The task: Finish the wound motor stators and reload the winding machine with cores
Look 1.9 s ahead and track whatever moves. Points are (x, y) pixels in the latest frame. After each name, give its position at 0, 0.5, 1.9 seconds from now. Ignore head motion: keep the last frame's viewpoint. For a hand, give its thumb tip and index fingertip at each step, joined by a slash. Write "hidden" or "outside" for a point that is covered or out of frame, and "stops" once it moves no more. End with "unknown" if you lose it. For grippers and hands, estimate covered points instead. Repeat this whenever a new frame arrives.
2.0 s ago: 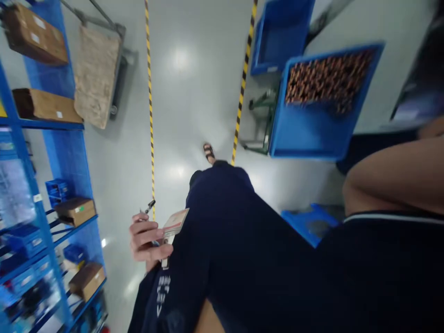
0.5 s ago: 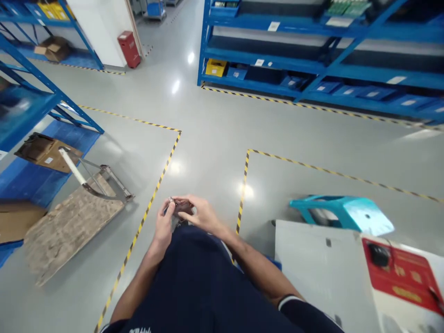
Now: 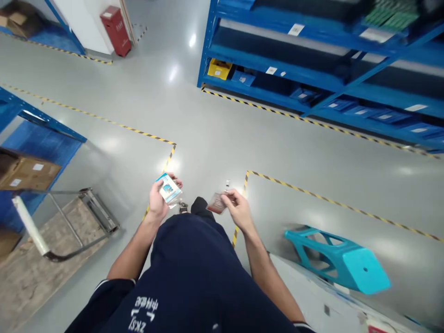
orange and white clip-on badge: (218, 203) (214, 120) outside
blue and white clip-on badge: (169, 188) (193, 121) outside
left hand: (165, 170)/(172, 169) (194, 105)/(189, 113) outside
right hand: (219, 196)/(221, 199) (214, 104)/(216, 108) outside

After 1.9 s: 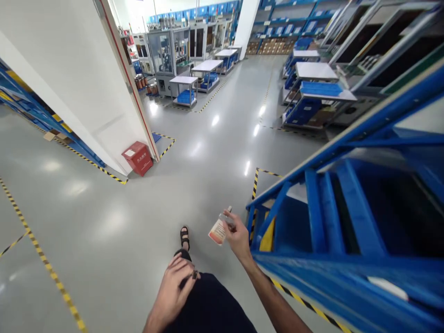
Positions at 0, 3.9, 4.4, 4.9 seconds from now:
orange and white clip-on badge: (219, 231) (193, 85) (186, 80) (186, 80)
blue and white clip-on badge: (189, 277) hidden hidden (218, 64)
right hand: (223, 220)/(224, 213) (194, 75)/(194, 77) (202, 74)/(203, 76) (230, 69)/(230, 70)

